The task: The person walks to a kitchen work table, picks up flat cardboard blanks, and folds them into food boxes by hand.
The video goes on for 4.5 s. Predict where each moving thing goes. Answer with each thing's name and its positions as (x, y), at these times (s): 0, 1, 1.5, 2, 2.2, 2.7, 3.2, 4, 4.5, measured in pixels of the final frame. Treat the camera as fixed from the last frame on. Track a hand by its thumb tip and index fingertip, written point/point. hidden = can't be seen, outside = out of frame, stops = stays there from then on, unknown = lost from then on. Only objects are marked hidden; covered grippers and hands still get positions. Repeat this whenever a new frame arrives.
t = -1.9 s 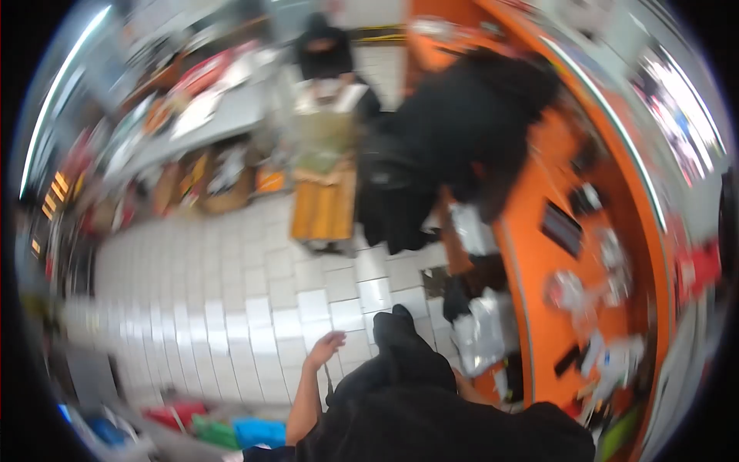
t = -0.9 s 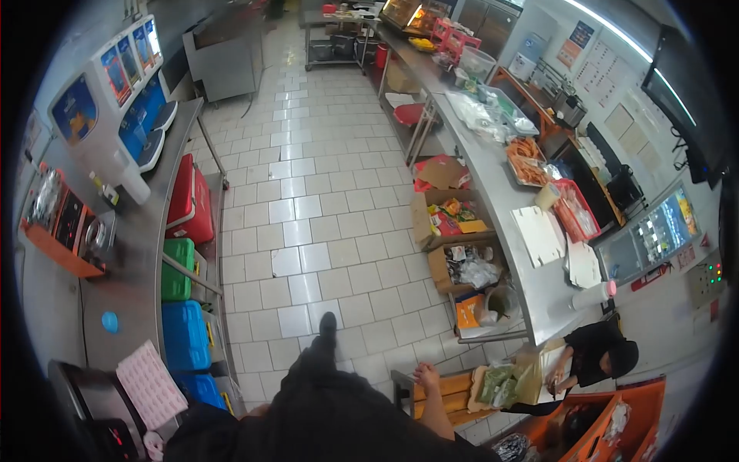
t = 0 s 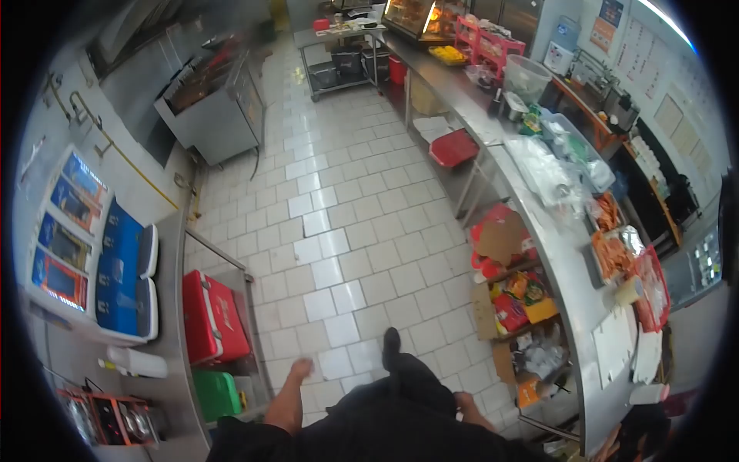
left hand: (312, 360)/(312, 362) (270, 77)/(269, 78) outside outside outside outside outside outside outside
right hand: (448, 398)/(449, 398) (415, 222)/(414, 226) (393, 122)/(393, 125) (384, 123)/(386, 124) (376, 109)/(377, 111) (359, 123)/(359, 128) (346, 121)/(347, 126) (345, 120)/(348, 124) (367, 92)/(366, 103)

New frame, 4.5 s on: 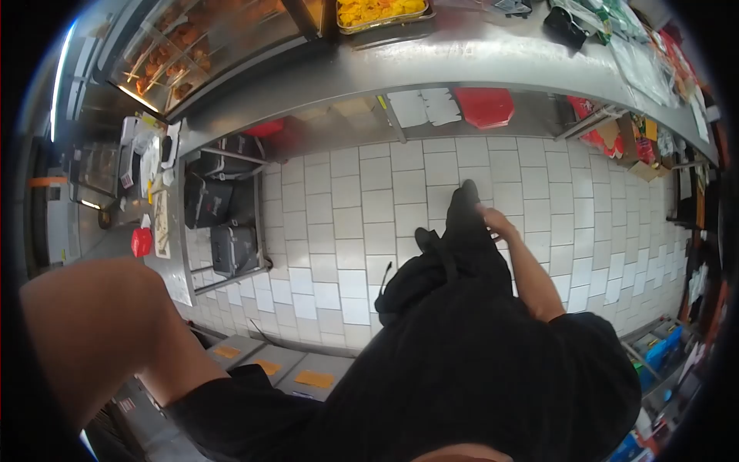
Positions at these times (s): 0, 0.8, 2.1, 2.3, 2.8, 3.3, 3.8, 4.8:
stack of red box blanks: (485, 106) hidden (462, 95) (466, 90) (508, 100) stops
narrow white box blanks: (440, 106) (440, 106) (440, 106) (440, 106) (440, 106) (446, 101) (458, 109) (458, 109)
right hand: (477, 210)/(484, 215) (515, 190)/(522, 193) (440, 74)/(440, 58) (444, 73)/(448, 61) (489, 75)/(495, 63) (461, 100)/(466, 94) (422, 114)/(419, 106) (416, 117)/(427, 102)

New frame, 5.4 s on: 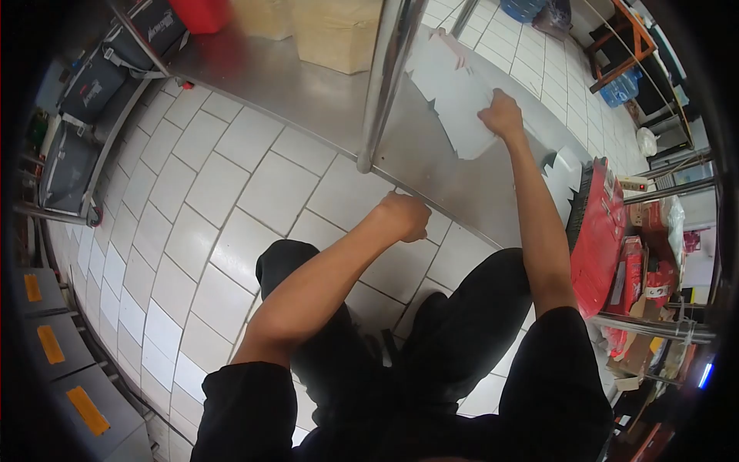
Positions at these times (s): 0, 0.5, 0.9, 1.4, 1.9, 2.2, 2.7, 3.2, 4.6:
stack of wide white box blanks: (454, 92) (453, 99) (454, 107) (489, 75) (483, 89) (479, 98) (419, 129) (424, 134) (424, 134)
left hand: (420, 236)/(417, 219) (415, 239)/(412, 221) (418, 234)/(415, 216) (417, 233)/(413, 215) (417, 235)/(415, 214) (420, 234)/(417, 214) (416, 236)/(414, 217) (420, 236)/(420, 218) (498, 167)/(487, 154)
right hand: (478, 111)/(490, 98) (463, 103)/(479, 99) (460, 114)/(477, 106) (497, 110)/(501, 108) unknown

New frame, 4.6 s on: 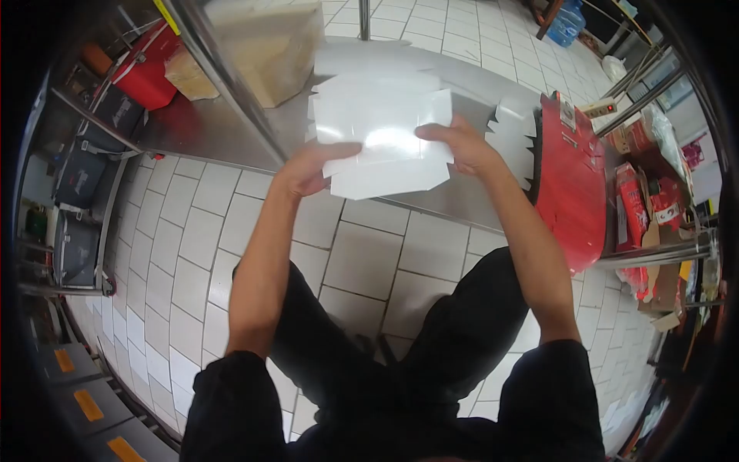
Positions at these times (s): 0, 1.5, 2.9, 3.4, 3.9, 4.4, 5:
bunch of white box blanks with orange and green print: (381, 136) (452, 65) (405, 95) (381, 92) (360, 91) (360, 88) (384, 62)
left hand: (357, 138)/(363, 130) (434, 142)/(433, 115) (409, 116)/(407, 106) (378, 104)/(383, 102) (357, 104)/(362, 99) (371, 101)/(375, 96) (416, 104)/(415, 91)
right hand: (415, 134)/(408, 119) (458, 92)/(466, 91) (427, 97)/(456, 76) (451, 99)/(452, 93) (405, 127)/(398, 100) (408, 101)/(412, 92) (461, 88)/(448, 79)

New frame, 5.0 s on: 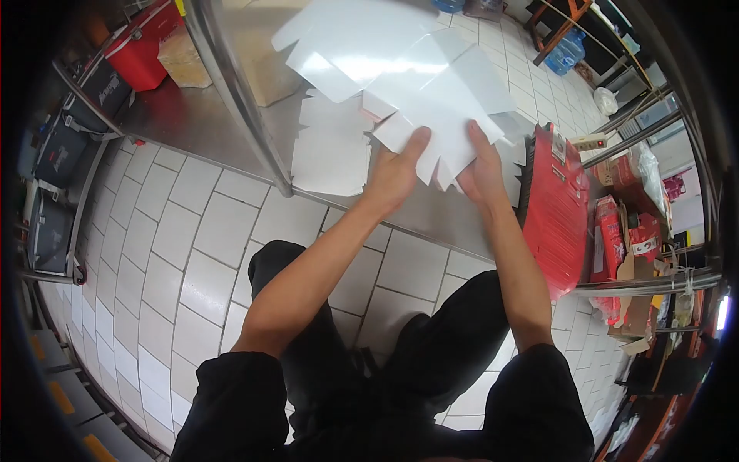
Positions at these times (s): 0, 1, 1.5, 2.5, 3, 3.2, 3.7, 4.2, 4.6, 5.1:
bunch of white box blanks with orange and green print: (398, 81) (428, 107) (484, 148) (404, 100) (450, 120) (462, 127) (392, 125) (425, 174) (451, 188) (441, 176)
left hand: (428, 132)/(424, 116) (423, 137)/(420, 132) (437, 172)/(465, 134) (380, 111)/(386, 116) (427, 143)/(421, 93) (435, 142)/(432, 103) (366, 118)/(371, 113) (398, 117)/(402, 125) (437, 156)/(431, 162) (418, 136)/(411, 126)
right hand: (473, 121)/(459, 107) (450, 136)/(462, 124) (468, 149)/(466, 133) (487, 136)/(458, 116) (465, 142)/(445, 126) (461, 144)/(441, 128) (506, 116)/(502, 95) (471, 138)/(466, 131) (485, 132)/(479, 125) (475, 121)/(483, 117)

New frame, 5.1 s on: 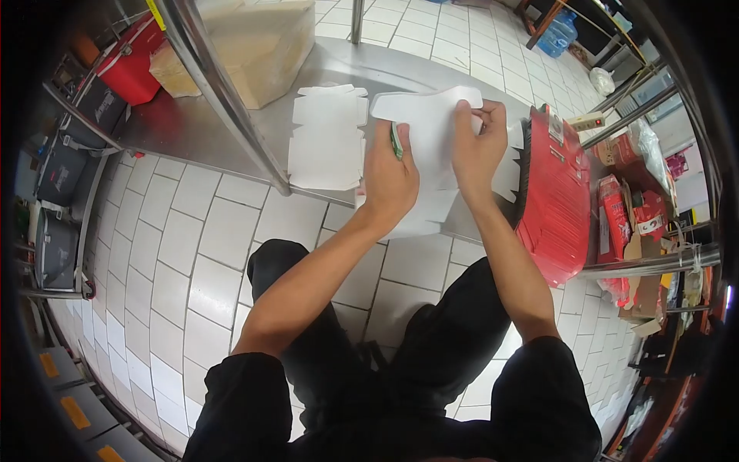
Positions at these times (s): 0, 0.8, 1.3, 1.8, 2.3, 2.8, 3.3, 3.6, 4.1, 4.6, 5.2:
bunch of white box blanks with orange and green print: (427, 159) (395, 164) (403, 156) (400, 176) (376, 141) (360, 107) (325, 131) (325, 131) hidden hidden hidden
single white box blank with orange print: hidden hidden hidden hidden hidden hidden hidden (320, 151) (330, 84) (403, 155) (422, 173)
left hand: (403, 122)/(396, 114) (367, 96)/(342, 78) (372, 93)/(365, 79) (378, 104)/(384, 96) (312, 92)/(302, 81) (294, 85)/(274, 77) (280, 95)/(286, 81) (285, 91)/(291, 83) (339, 100)/(315, 84) (369, 100)/(363, 79) (405, 113)/(400, 111)
right hand: (461, 103)/(470, 99) (439, 110)/(444, 101) (452, 107)/(461, 94) (451, 112)/(449, 108) (437, 143)/(436, 120) (417, 122)/(417, 108) (342, 183)/(330, 157) (336, 159)/(330, 152) (338, 119)/(337, 100) (427, 110)/(425, 110) (445, 110)/(441, 112)

